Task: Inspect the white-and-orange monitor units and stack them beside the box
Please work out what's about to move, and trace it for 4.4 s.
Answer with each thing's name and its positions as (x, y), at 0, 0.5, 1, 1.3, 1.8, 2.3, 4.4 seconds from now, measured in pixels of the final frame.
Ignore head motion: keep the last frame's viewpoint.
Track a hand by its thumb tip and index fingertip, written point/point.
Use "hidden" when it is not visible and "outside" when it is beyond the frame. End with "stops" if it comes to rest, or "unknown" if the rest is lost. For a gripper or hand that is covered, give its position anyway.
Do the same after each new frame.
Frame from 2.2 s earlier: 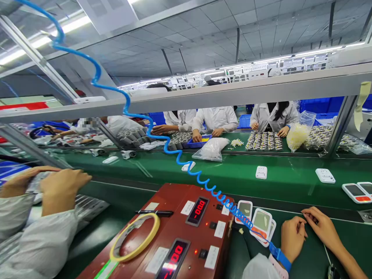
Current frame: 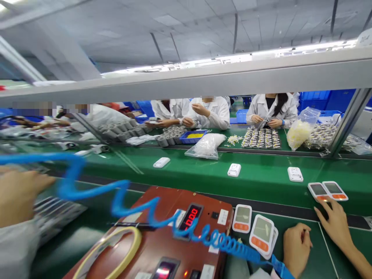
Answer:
white-and-orange monitor unit: (319, 191) (319, 191) (319, 191) (319, 191) (319, 191) (275, 190) (332, 278)
white-and-orange monitor unit: (335, 191) (335, 191) (335, 191) (335, 191) (302, 184) (277, 185) (343, 238)
right hand: (317, 207)/(317, 198) (234, 175)/(239, 181) (250, 179)/(253, 185) (288, 185)/(289, 186) (298, 184)/(304, 180) (273, 186)/(277, 183) (330, 233)/(330, 211)

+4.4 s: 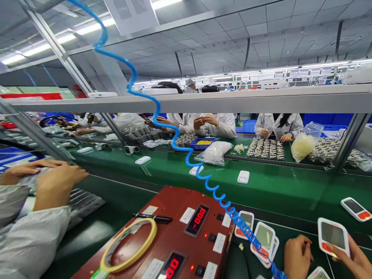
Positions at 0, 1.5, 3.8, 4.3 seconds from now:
white-and-orange monitor unit: (334, 238) (316, 212) hidden hidden
white-and-orange monitor unit: (356, 208) (356, 208) (356, 208) (274, 197)
right hand: (331, 245)/(332, 225) (323, 215)/(318, 198) (324, 217)/(323, 211) (278, 198)/(278, 189)

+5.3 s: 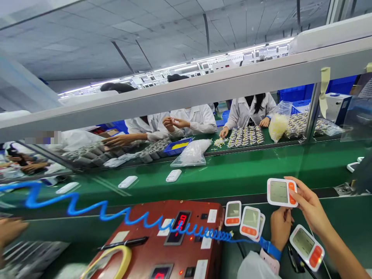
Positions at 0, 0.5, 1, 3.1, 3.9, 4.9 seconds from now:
white-and-orange monitor unit: (362, 160) (362, 160) (362, 160) (362, 160) (307, 168) hidden
left hand: (288, 211)/(295, 211) (289, 211)/(296, 217) (289, 211)/(296, 222) (289, 209)/(293, 209) stops

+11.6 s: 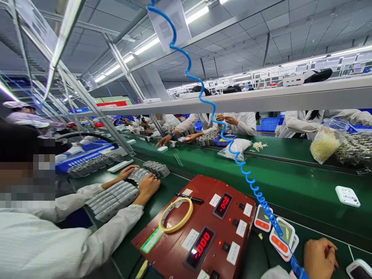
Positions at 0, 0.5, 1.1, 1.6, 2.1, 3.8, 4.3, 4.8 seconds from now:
white-and-orange monitor unit: hidden (349, 232) (333, 214) (335, 216) (332, 216) hidden hidden hidden

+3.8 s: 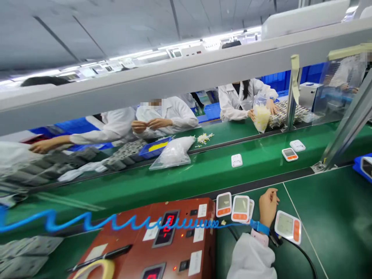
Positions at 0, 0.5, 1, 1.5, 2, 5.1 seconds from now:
white-and-orange monitor unit: (289, 154) (289, 154) (289, 154) (238, 175) (214, 196) (290, 157)
left hand: (274, 192)/(278, 191) (274, 193)/(278, 192) (275, 194)/(279, 191) (276, 195)/(280, 191) (273, 193)/(278, 190) (240, 146)/(236, 142)

